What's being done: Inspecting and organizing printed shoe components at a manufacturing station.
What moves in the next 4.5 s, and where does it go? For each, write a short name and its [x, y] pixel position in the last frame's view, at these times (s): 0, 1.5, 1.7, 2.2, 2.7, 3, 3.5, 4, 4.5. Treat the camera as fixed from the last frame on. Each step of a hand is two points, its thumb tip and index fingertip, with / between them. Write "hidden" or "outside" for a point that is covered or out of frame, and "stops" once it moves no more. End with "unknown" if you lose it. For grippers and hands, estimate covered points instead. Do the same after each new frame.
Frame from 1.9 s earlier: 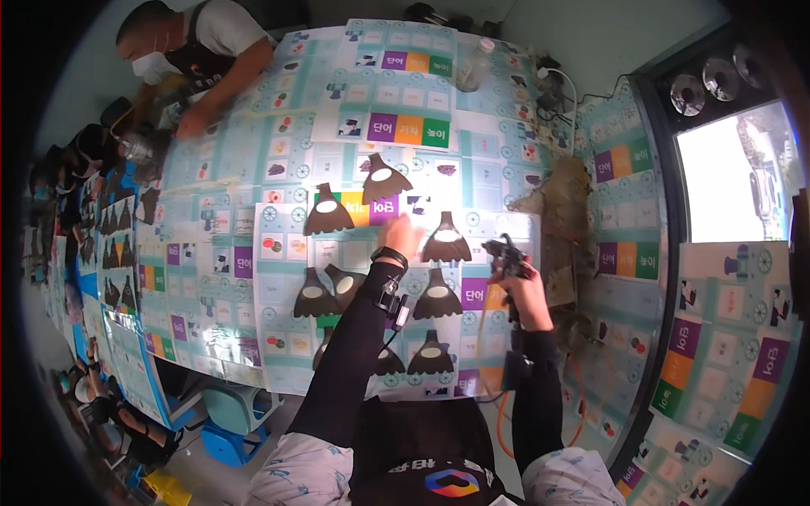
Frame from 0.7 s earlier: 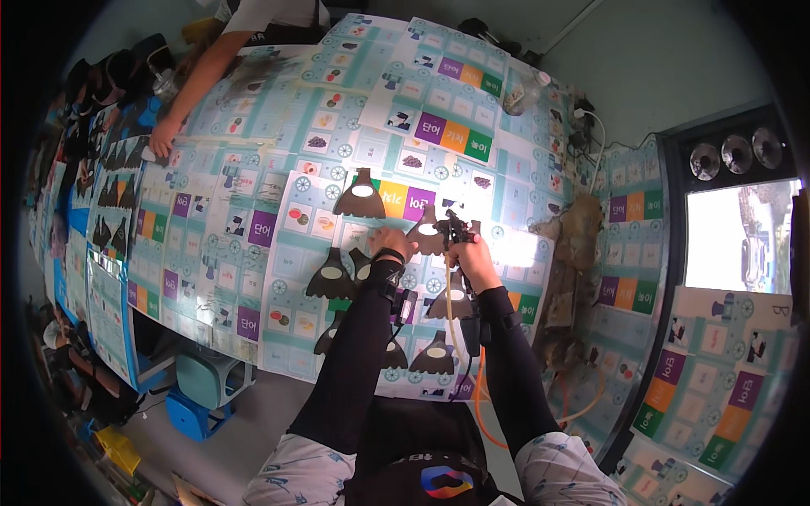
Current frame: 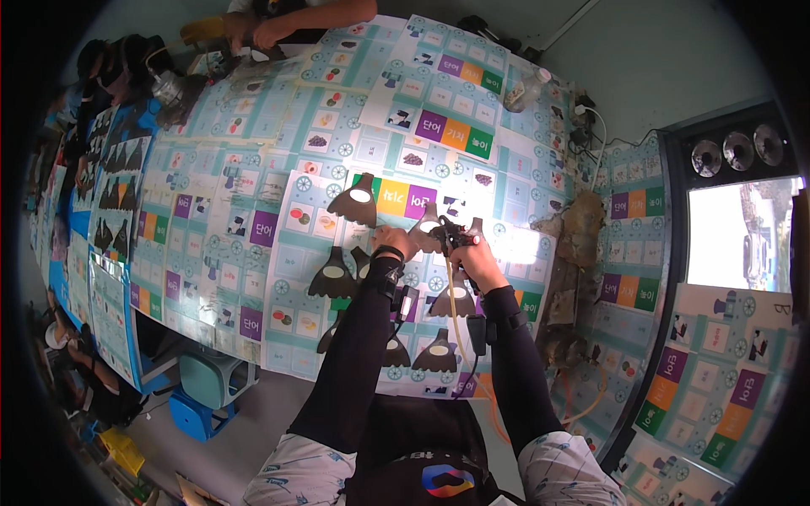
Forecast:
black spray gun: [458, 238] [454, 240] [461, 241] [500, 254] [486, 261] [435, 224] [413, 210] stops
dark fringed shoe piece: [357, 202] [357, 202] [357, 202] [347, 216] [356, 199] [378, 216] stops
left hand: [417, 247]/[398, 236] [419, 248]/[401, 240] [418, 248]/[401, 240] [395, 226]/[384, 222] [351, 200]/[341, 211] [369, 223]/[353, 223] [369, 231]/[356, 226] stops
right hand: [455, 256]/[453, 256] [454, 256]/[452, 260] [459, 261]/[456, 256] [498, 272]/[492, 261] [484, 283]/[477, 270] [435, 248]/[429, 242] [413, 230]/[411, 234] stops

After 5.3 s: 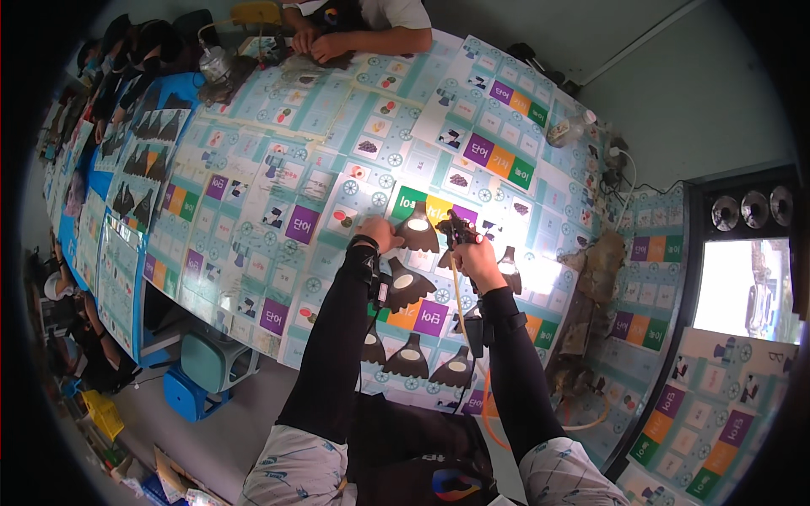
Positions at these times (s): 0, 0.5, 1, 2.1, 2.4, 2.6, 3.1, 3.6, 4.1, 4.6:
black spray gun: [462, 233] [450, 238] [464, 240] [537, 346] [529, 362] stops
dark fringed shoe piece: [406, 285] [406, 285] [406, 285] [406, 285] [415, 293] [408, 288] [433, 299] stops
printed sheet with nine shoe pieces: [430, 300] [430, 300] [430, 300] [430, 300] [430, 300] [430, 300] [430, 300] [426, 289] [419, 279] [427, 297]
left hand: [401, 242]/[391, 236] [404, 242]/[391, 235] [401, 242]/[390, 234] [328, 288]/[319, 274] [338, 287]/[329, 276] [340, 288]/[332, 281] [364, 285]/[353, 274] [344, 323]/[348, 302] [347, 446]/[357, 431] [278, 440]/[269, 428]
right hand: [458, 250]/[455, 247] [446, 259]/[446, 265] [460, 257]/[457, 260] [512, 358]/[521, 345] [425, 294]/[431, 287] [421, 287]/[430, 282] [468, 320]/[473, 317] [461, 385]/[465, 381] [453, 367]/[460, 364] [460, 375]/[459, 366]

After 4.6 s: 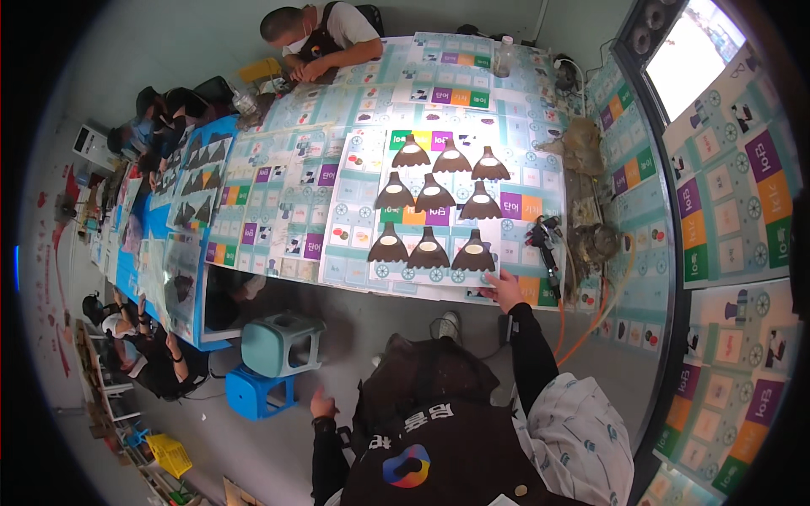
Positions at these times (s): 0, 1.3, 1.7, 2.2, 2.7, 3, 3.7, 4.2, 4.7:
printed sheet with nine shoe pieces: [434, 205] [461, 201] [420, 200] [392, 199] [370, 196] [334, 220] [278, 309] [246, 303] [219, 416]
left hand: [329, 396]/[320, 384] [349, 381]/[349, 375] [344, 381]/[342, 376] [353, 397]/[351, 393] [355, 405]/[353, 400] [361, 421]/[360, 416] [371, 450]/[374, 448] [326, 428]/[327, 422] [367, 473]/[371, 473]
right hand: [487, 276]/[486, 271] [516, 288]/[515, 284] [499, 263]/[500, 258] [487, 259]/[486, 246] [486, 265]/[486, 246] [482, 288]/[480, 265] [440, 373]/[435, 351] [395, 354]/[387, 329] [248, 386]/[245, 380]

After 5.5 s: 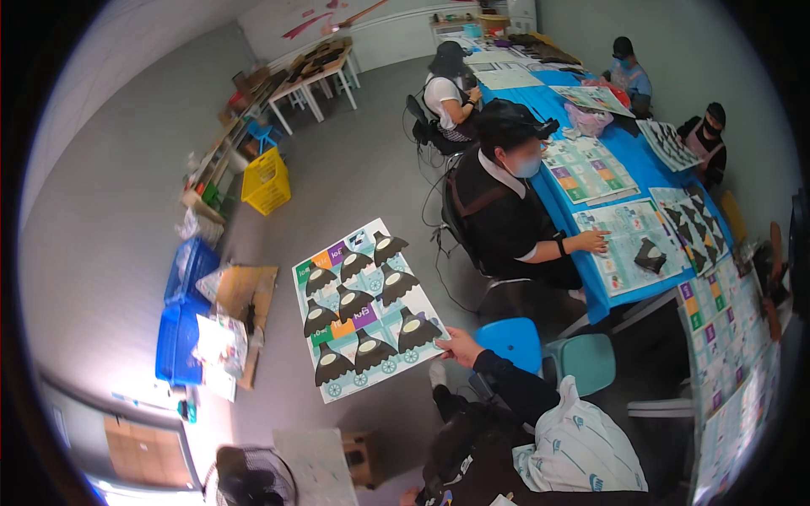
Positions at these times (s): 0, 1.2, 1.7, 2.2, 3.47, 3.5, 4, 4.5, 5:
printed sheet with nine shoe pieces: [361, 306] [469, 107] [503, 110] [509, 112] [509, 105] stops
left hand: [421, 498]/[412, 482] [293, 256]/[294, 255] [321, 197]/[325, 201] [323, 201]/[324, 207] [396, 274]/[397, 274] [403, 287]/[405, 288] [461, 351]/[459, 352] [544, 404]/[538, 404] [607, 402]/[604, 402]
right hand: [436, 341]/[431, 333] [457, 145]/[463, 144] [489, 138]/[495, 139] [497, 132]/[498, 136] [340, 387]/[341, 386] [339, 392]/[342, 391] [377, 482]/[377, 479] outside outside

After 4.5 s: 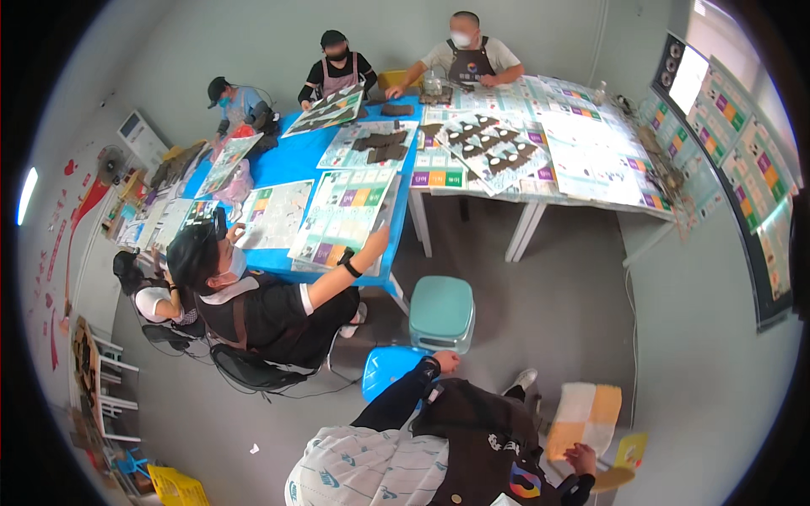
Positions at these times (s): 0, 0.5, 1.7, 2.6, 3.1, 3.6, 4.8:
empty printed sheet: [344, 215] [344, 215] [344, 215] [331, 220] [342, 228] [257, 233] [257, 233]
stack of dark shoe pieces: hidden hidden hidden [359, 204] [386, 192] [435, 124] [465, 190]
printed sheet with nine shoe pieces: [490, 147] [490, 147] [490, 147] [490, 147] [490, 147] [490, 147] [477, 160]
left hand: [458, 361]/[457, 364] [488, 298]/[487, 299] [387, 246]/[382, 251] [359, 219]/[371, 220] [411, 219]/[413, 223] [443, 164]/[445, 168] [460, 209]/[454, 214]
right hand: [577, 445]/[574, 444] [622, 298]/[618, 299] [405, 191]/[402, 197] [357, 166]/[353, 176] [368, 170]/[360, 175] [464, 137]/[462, 141] [544, 176]/[548, 174]

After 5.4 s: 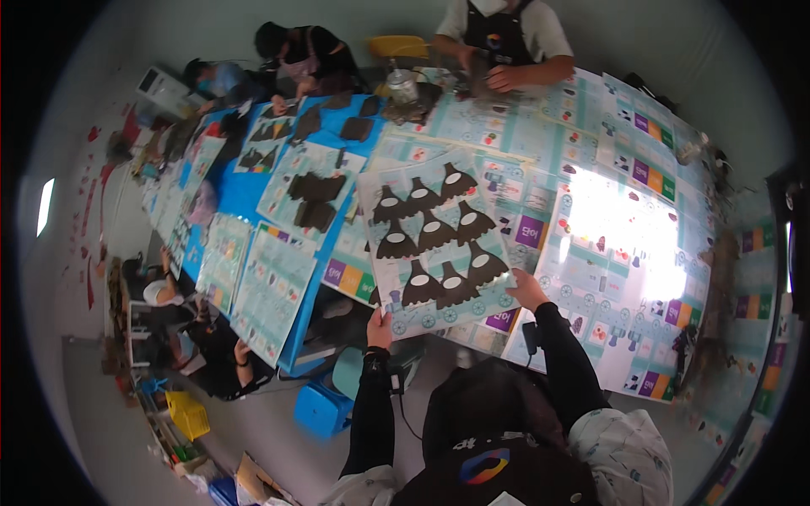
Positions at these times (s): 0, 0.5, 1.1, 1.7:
black spray gun: [683, 345] [683, 345] [683, 345] [678, 316]
stack of dark shoe pieces: [377, 299] [433, 299] [500, 304] [510, 305]
printed sheet with nine shoe pieces: [437, 240] [520, 252] [572, 279] [574, 280]
left hand: [390, 313]/[389, 308] [435, 318]/[435, 314] [498, 322]/[492, 315] [577, 332]/[579, 319]
right hand: [508, 292]/[509, 276] [565, 337]/[571, 318] [594, 359]/[600, 345] [642, 337]/[654, 320]

